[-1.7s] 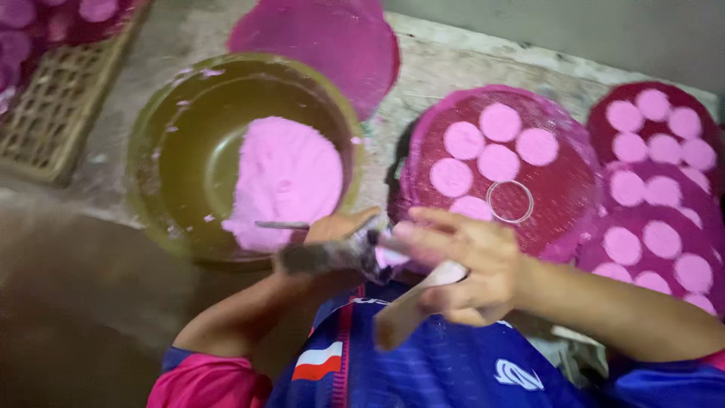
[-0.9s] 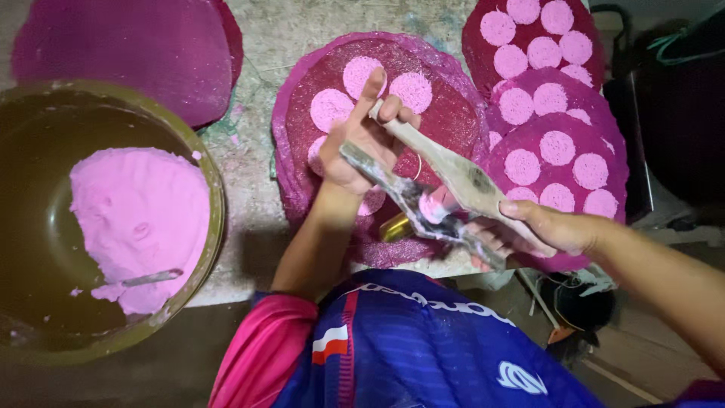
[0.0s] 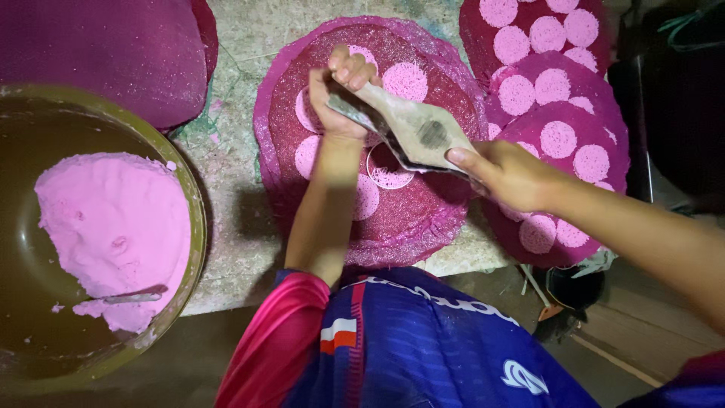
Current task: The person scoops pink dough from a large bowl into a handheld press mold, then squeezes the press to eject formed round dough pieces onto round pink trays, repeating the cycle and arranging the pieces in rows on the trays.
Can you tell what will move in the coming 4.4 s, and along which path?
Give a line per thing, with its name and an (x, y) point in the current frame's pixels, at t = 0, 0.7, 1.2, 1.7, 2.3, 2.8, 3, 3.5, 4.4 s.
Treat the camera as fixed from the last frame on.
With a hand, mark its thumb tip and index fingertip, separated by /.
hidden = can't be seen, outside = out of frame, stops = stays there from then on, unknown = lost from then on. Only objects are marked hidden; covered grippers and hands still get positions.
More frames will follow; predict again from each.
wooden dough press with brass barrel: (417, 136) (414, 137) (395, 133) (506, 128) (568, 151) (498, 146) (468, 132) (434, 122) (436, 101)
white ring mold: (390, 167) (390, 167) (390, 167) (386, 163) (431, 132) (424, 136) stops
left hand: (323, 55)/(332, 60) (317, 57)/(329, 59) (291, 42)/(315, 44) (403, 188)/(364, 148) (442, 156)/(414, 111) (409, 84)/(448, 57) (352, 37)/(403, 51) (329, 59)/(356, 74) (334, 39)/(357, 56)
right hand: (453, 153)/(473, 184) (450, 149)/(467, 187) (436, 151)/(434, 172) (557, 192)/(487, 154) (613, 214)/(541, 183) (544, 170)/(500, 196) (512, 132)/(502, 176) (469, 125)/(488, 156) (471, 108)/(483, 127)

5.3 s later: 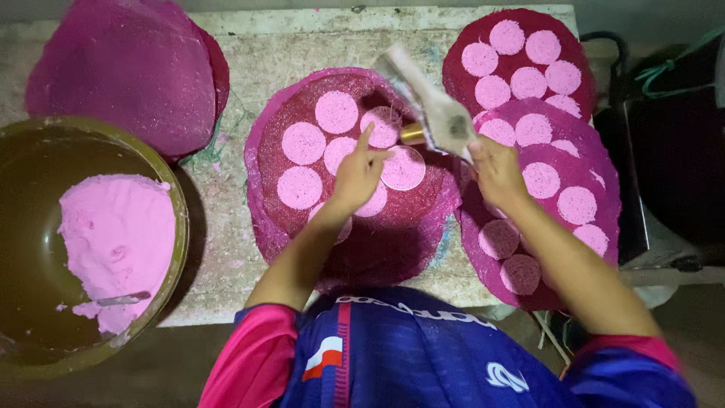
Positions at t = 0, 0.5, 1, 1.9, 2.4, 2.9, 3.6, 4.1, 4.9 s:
wooden dough press with brass barrel: (442, 119) (521, 170) (555, 194) (186, 137) (187, 143) stops
white ring mold: (402, 168) (402, 164) (320, 243) (249, 272) stops
dark red round mesh tray: (351, 170) (351, 170) (351, 170) (351, 170) (358, 172) (353, 161) (354, 197) (536, 266) (532, 222)
left hand: (382, 153)/(373, 121) (417, 185)/(379, 129) (339, 262)/(279, 215) (266, 289)/(230, 249) (272, 194)/(266, 172) (278, 143)/(270, 131) (278, 154)/(275, 149) (508, 190)/(507, 184) (277, 197)/(271, 186)
right hand: (469, 133)/(464, 159) (543, 204)/(500, 209) (559, 231)/(528, 224) (163, 149)/(155, 107) (438, 150)/(453, 134) (426, 127)/(432, 119) (464, 194)/(471, 195) (650, 328)/(653, 337) (489, 192)/(491, 187)

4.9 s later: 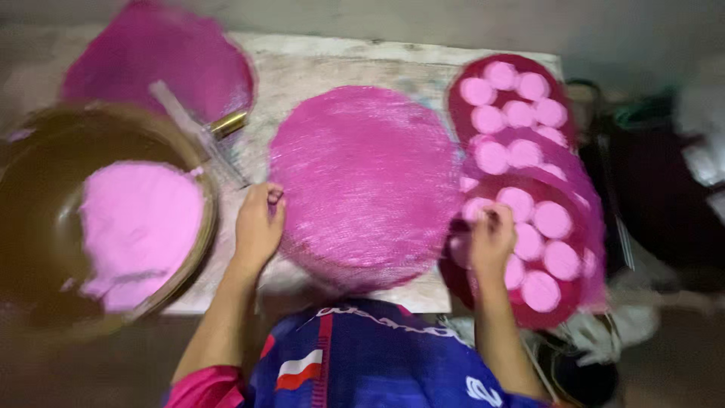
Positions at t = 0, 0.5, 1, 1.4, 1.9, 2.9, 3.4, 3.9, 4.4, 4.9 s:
wooden dough press with brass barrel: (207, 136) (202, 125) (287, 67) (275, 246) (157, 326) outside outside outside (59, 217) (14, 209)
white ring mold: (244, 276) (244, 276) (322, 218) (296, 205) stops
small metal spatula: (134, 275) (134, 275) (134, 275) (134, 275) (134, 275) hidden hidden (107, 210) (18, 212) outside
left hand: (283, 200)/(279, 189) (233, 256)/(222, 257) (311, 212)/(300, 196) (267, 264)/(286, 215) (137, 327)/(170, 294) (20, 256)/outside (23, 254)/outside (16, 239)/outside (91, 228)/(36, 192) (11, 213)/outside
right hand: (481, 208)/(483, 203) (183, 146)/(210, 114) (294, 105)/(300, 99) (321, 255)/(306, 217) (115, 310)/(169, 294) (166, 246)/(163, 236) (125, 216)/(132, 211) (151, 202)/(146, 203) (83, 210)/(70, 202) (39, 225)/outside

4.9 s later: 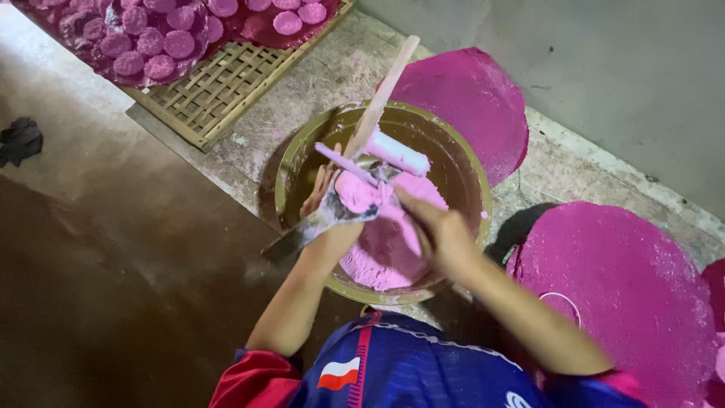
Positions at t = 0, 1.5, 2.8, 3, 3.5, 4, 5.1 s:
wooden dough press with brass barrel: (360, 181) (375, 202) (286, 131) (419, 220) (533, 344) (653, 371) (582, 328)
small metal spatula: (365, 176) (394, 208) (364, 230) (368, 242) (380, 274) stops
left hand: (361, 185)/(337, 152) (372, 234)/(378, 190) (308, 182)/(303, 162) (403, 267)/(438, 246) (508, 359)/(511, 319) (632, 383)/(672, 350) (515, 246)/(524, 250)
right hand: (406, 219)/(394, 186) (408, 234)/(410, 223) (390, 240)/(380, 196) (490, 192)/(481, 137) (593, 389)/(624, 377) outside/(646, 397) (636, 364)/(603, 400)

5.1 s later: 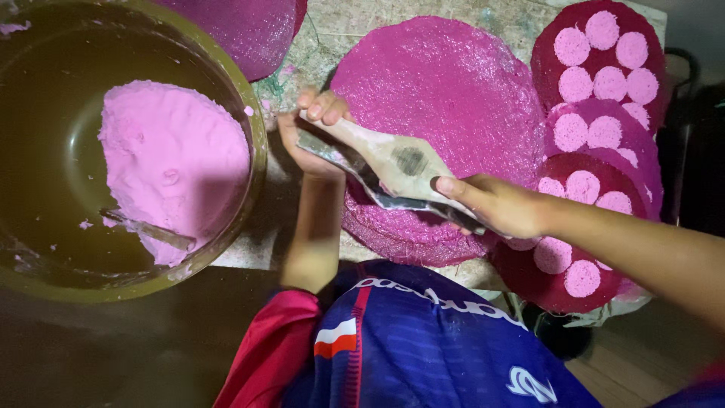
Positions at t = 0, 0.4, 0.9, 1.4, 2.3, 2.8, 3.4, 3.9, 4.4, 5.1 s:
wooden dough press with brass barrel: (394, 168) (407, 150) (411, 153) (399, 142) (526, 189) (524, 179) (424, 138) (388, 115) (373, 99) (393, 89)
white ring mold: (376, 173) (376, 173) (376, 173) (376, 173) (385, 179) (376, 125) (377, 131) stops
left hand: (298, 109)/(305, 109) (302, 82)/(326, 86) (311, 86)/(325, 82) (298, 65)/(325, 69) (388, 209)/(376, 142) (385, 151)/(359, 83) (302, 44)/(357, 44) (280, 51)/(306, 65) (260, 16)/(288, 35) (289, 17)/(311, 32)
right hand: (443, 181)/(440, 223) (449, 169)/(454, 184) (452, 167)/(457, 200) (442, 166)/(437, 165) (553, 249)/(520, 189) (553, 242)/(509, 186) (467, 145)/(455, 187) (424, 126)/(444, 160) (406, 118)/(414, 124) (422, 106)/(436, 119)

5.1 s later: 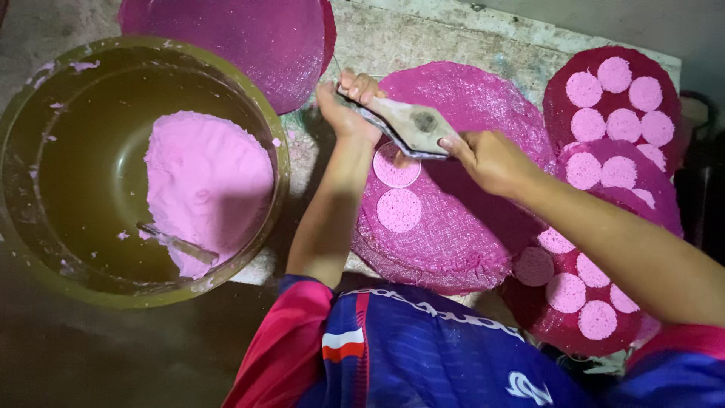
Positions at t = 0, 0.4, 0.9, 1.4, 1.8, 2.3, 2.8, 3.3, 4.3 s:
wooden dough press with brass barrel: (413, 127) (449, 133) (571, 179) (440, 292) (371, 383) (124, 255) (66, 198) (41, 206) (148, 192)
white ring mold: (397, 164) (397, 164) (392, 144) (399, 100) stops
left hand: (324, 64)/(342, 77) (379, 133)/(378, 108) (405, 170)/(376, 110) (423, 335)/(451, 280) (324, 369)/(335, 352) (148, 299)/(177, 284) (100, 212)/(74, 200) (73, 205)/(26, 193) (175, 193)/(146, 161)
right hand: (440, 143)/(453, 154) (488, 166)/(467, 167) (595, 230)/(547, 213) (493, 335)/(513, 297) outside/(426, 364) (216, 134)/(182, 146) (187, 201)/(197, 196) (246, 192)/(227, 187) (175, 203)/(158, 186)

